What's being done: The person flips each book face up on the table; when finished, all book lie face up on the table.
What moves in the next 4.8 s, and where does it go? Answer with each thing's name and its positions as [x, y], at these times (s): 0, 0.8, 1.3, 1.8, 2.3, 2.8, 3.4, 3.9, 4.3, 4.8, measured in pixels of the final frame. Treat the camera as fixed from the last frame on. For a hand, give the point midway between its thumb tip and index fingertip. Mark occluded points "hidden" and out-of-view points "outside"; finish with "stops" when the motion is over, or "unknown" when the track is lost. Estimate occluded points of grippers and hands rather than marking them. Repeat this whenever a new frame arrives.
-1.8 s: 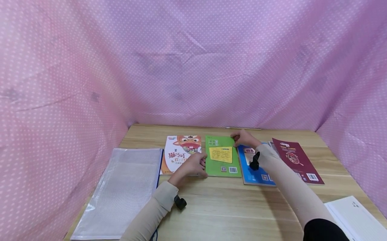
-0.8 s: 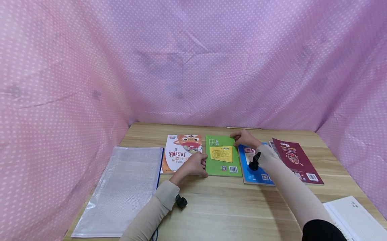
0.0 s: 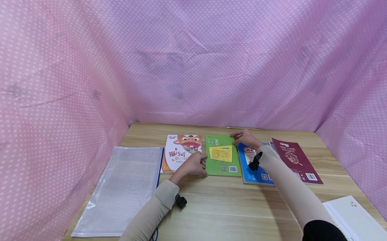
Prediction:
right hand: [231, 139] [232, 137] [233, 135] [234, 134] [233, 130] [229, 127] [224, 125] stops

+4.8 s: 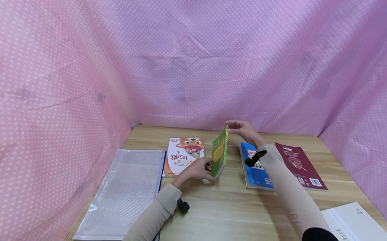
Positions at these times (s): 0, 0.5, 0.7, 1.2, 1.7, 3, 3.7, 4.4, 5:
green book: [220, 153] [218, 151] [217, 151] [217, 152] [216, 152] [210, 153] stops
left hand: [215, 173] [216, 172] [216, 172] [216, 159] [214, 156] [207, 155] [202, 156] stops
right hand: [226, 127] [222, 126] [221, 125] [220, 125] [216, 126] [212, 139] stops

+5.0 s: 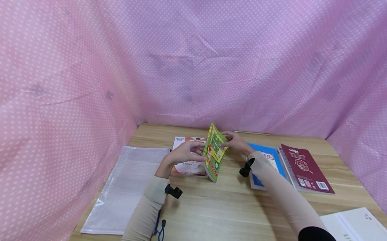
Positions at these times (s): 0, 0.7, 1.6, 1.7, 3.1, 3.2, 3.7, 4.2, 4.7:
green book: [215, 152] [220, 151] [222, 152] [223, 152] [224, 157] [225, 158] [227, 159] stops
left hand: [206, 155] [210, 157] [209, 158] [209, 158] [209, 163] [209, 164] [210, 167] stops
right hand: [219, 140] [224, 138] [230, 140] [230, 140] [232, 143] stops

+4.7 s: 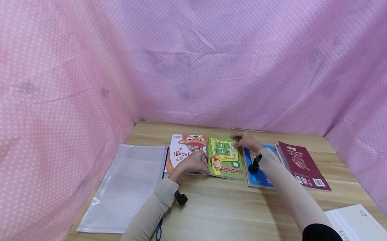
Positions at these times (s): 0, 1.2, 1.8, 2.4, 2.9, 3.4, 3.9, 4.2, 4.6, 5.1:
left hand: [209, 167] [208, 167] [208, 167] [208, 169] [208, 170] [212, 166] [235, 166] [247, 170] [256, 177] [253, 183]
right hand: [231, 142] [231, 142] [231, 142] [231, 142] [231, 143] [236, 138] [254, 143] [265, 147] [265, 150] [264, 151]

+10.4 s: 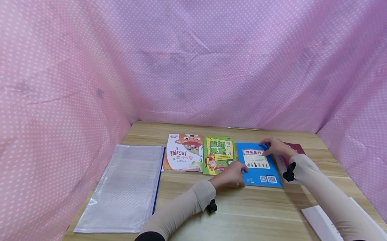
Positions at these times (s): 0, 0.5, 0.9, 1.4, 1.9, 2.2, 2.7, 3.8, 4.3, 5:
right hand: [261, 150] [260, 149] [261, 147] [266, 144] [267, 140] [266, 137] [262, 133] [251, 135] stops

